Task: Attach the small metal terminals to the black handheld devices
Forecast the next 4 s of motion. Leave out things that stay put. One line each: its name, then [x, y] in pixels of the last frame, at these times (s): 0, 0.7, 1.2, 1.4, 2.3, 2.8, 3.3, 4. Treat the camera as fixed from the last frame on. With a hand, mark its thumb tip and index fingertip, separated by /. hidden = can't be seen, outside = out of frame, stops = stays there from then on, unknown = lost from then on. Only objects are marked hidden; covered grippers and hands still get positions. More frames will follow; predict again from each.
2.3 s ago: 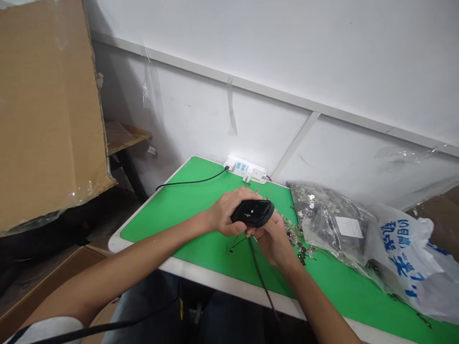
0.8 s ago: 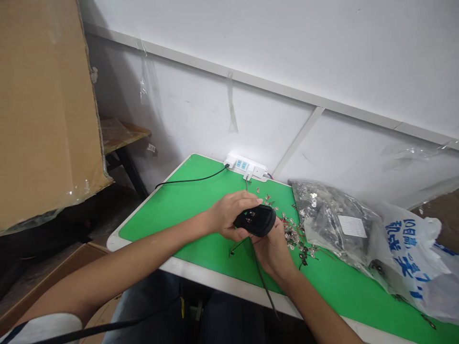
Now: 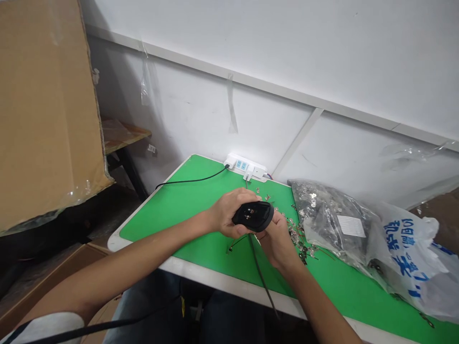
black handheld device: [253, 215] [252, 216] [247, 194] [246, 197] [246, 201] [256, 226] [256, 217] [266, 221]
left hand: [246, 239]/[263, 201] [244, 236]/[264, 202] [241, 176]/[255, 190] [244, 175]/[259, 192] [246, 179]/[262, 195] [256, 226]/[273, 213] [257, 220]/[265, 208] [260, 219]/[278, 209]
right hand: [253, 214]/[251, 215] [253, 212]/[248, 211] [276, 198]/[267, 191] [272, 207]/[258, 191] [255, 218]/[247, 202] [278, 194]/[248, 194] [270, 197]/[255, 202] [275, 201]/[266, 205]

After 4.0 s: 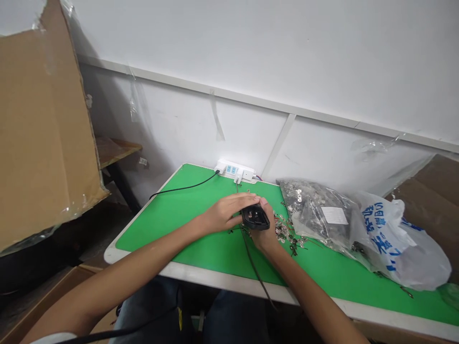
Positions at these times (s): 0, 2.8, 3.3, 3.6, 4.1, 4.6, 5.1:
black handheld device: hidden [229, 186] [218, 188] [223, 194] [224, 193] [219, 190] [225, 199]
thin red wire with metal terminal: hidden hidden hidden [239, 200] [241, 204] [248, 200] [255, 196]
left hand: [248, 216]/[263, 205] [235, 174]/[234, 177] [224, 174]/[233, 176] [228, 179]/[232, 172] [222, 177]/[225, 173] [220, 172]/[224, 170] [229, 181]/[230, 178]

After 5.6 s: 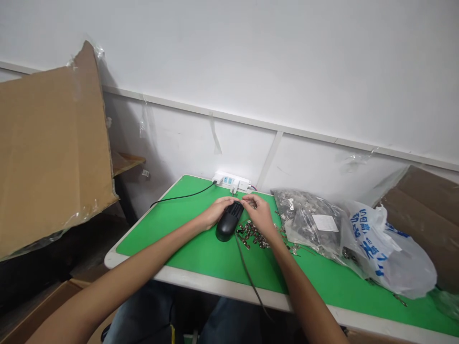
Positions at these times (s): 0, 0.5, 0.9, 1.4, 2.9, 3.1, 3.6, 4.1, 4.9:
black handheld device: [229, 222] [229, 224] [228, 226] [226, 222] [222, 229] [225, 225] [241, 205] [248, 208] [245, 206]
left hand: [235, 202]/[238, 200] [236, 204]/[241, 205] [238, 203]/[238, 206] [233, 202]/[237, 203] [237, 207]/[241, 209] [234, 201]/[238, 201] [230, 193]/[231, 197] [239, 204]/[243, 203] [237, 205]/[235, 205]
right hand: [242, 200]/[241, 199] [239, 205]/[235, 201] [238, 206]/[237, 200] [242, 209]/[238, 200] [235, 217]/[228, 217] [238, 212]/[231, 208] [240, 214]/[241, 194] [230, 214]/[229, 208] [234, 214]/[229, 216]

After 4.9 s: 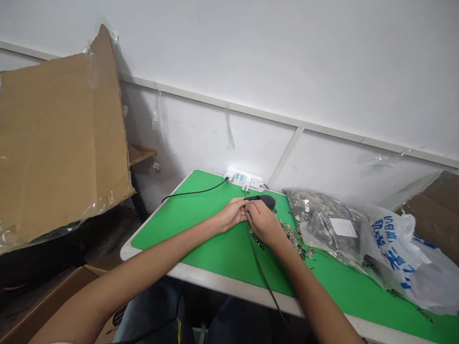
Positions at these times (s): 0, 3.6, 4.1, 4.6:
black handheld device: [260, 204] hidden outside [180, 338]
right hand: [248, 211]/[243, 213] [271, 200]/[273, 214] [274, 195]/[267, 206] [261, 209]/[253, 216]

